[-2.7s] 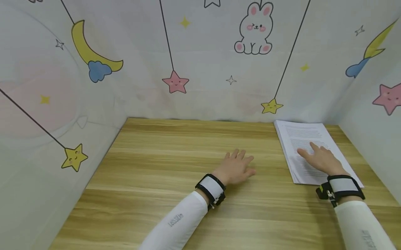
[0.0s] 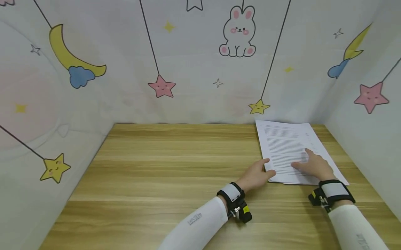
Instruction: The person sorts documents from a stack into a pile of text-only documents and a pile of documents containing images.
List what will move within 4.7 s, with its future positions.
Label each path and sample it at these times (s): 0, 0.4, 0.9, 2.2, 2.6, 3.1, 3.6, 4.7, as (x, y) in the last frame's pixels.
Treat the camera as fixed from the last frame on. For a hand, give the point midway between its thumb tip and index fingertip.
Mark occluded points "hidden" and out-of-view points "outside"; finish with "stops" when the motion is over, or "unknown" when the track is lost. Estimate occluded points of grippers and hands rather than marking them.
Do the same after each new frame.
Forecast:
full-page text sheet: (288, 149) (286, 150) (285, 149) (284, 151) (281, 151) (284, 151) (283, 146) (245, 135)
left hand: (267, 164) (265, 161) (267, 164) (258, 164) (259, 163) (258, 163) (259, 161) (218, 148)
right hand: (295, 157) (293, 157) (291, 158) (292, 158) (287, 158) (286, 158) (290, 155) (265, 141)

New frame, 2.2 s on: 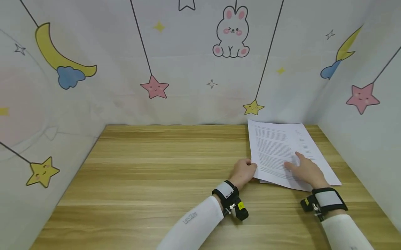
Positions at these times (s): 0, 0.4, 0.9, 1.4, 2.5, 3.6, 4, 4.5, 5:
full-page text sheet: (278, 151) (275, 151) (278, 151) (277, 147) (240, 136) (198, 137) (183, 138) (171, 140) (160, 146)
left hand: (252, 165) (253, 164) (252, 164) (253, 162) (212, 149) (171, 153) (157, 155) (144, 157) (132, 161)
right hand: (286, 158) (281, 158) (280, 159) (284, 156) (259, 142) (218, 145) (203, 147) (191, 148) (178, 154)

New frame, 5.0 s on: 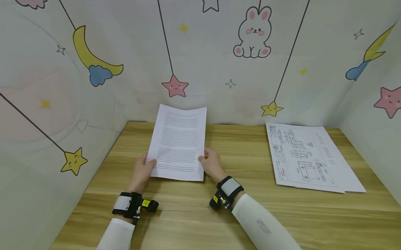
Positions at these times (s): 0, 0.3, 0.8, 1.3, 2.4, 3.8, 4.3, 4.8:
full-page text sheet: (179, 143) (173, 146) (169, 148) stops
left hand: (151, 156) (146, 158) (142, 159) (140, 160) (143, 158) (182, 144) (199, 148) (218, 154)
right hand: (196, 152) (191, 153) (188, 155) (185, 160) (190, 158) (245, 139) (268, 139) (284, 139)

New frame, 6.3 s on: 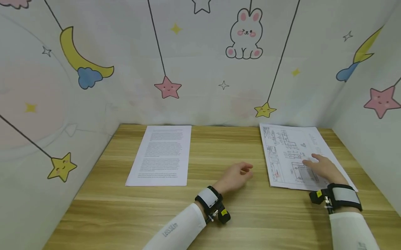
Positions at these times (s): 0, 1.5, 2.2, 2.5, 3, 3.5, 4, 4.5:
technical drawing sheet: (294, 155) (289, 155) (283, 156) (279, 155) (275, 154) (270, 150) (254, 143) (240, 142)
left hand: (248, 169) (263, 165) (268, 163) (262, 163) (256, 165) (246, 163) (225, 158) (213, 160)
right hand: (303, 157) (296, 163) (290, 164) (286, 165) (282, 165) (283, 159) (275, 147) (257, 145)

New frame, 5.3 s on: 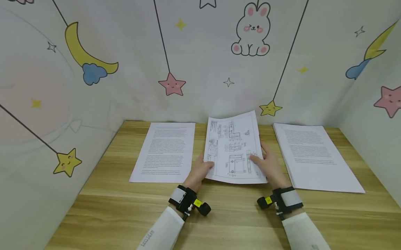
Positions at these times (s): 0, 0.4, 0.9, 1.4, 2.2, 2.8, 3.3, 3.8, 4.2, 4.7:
left hand: (209, 157) (207, 157) (210, 159) (210, 159) (208, 160) (206, 155) (216, 151) (241, 156) (255, 161) (268, 171)
right hand: (251, 147) (250, 150) (251, 151) (254, 153) (253, 157) (256, 153) (268, 151) (287, 152) (303, 155) (319, 160)

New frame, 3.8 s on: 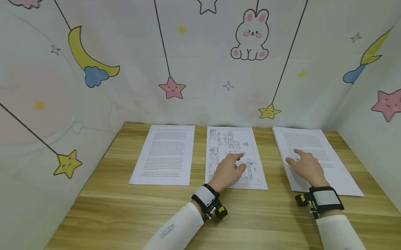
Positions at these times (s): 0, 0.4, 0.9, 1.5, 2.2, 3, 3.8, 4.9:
partly filled text sheet: (310, 156) (310, 156) (310, 156) (308, 157) (308, 157) (298, 156) (297, 155) (258, 135)
left hand: (240, 158) (254, 163) (267, 173) (276, 178) (278, 176) (271, 167) (270, 169) (229, 154)
right hand: (286, 155) (302, 158) (317, 163) (321, 165) (320, 166) (318, 164) (315, 166) (287, 142)

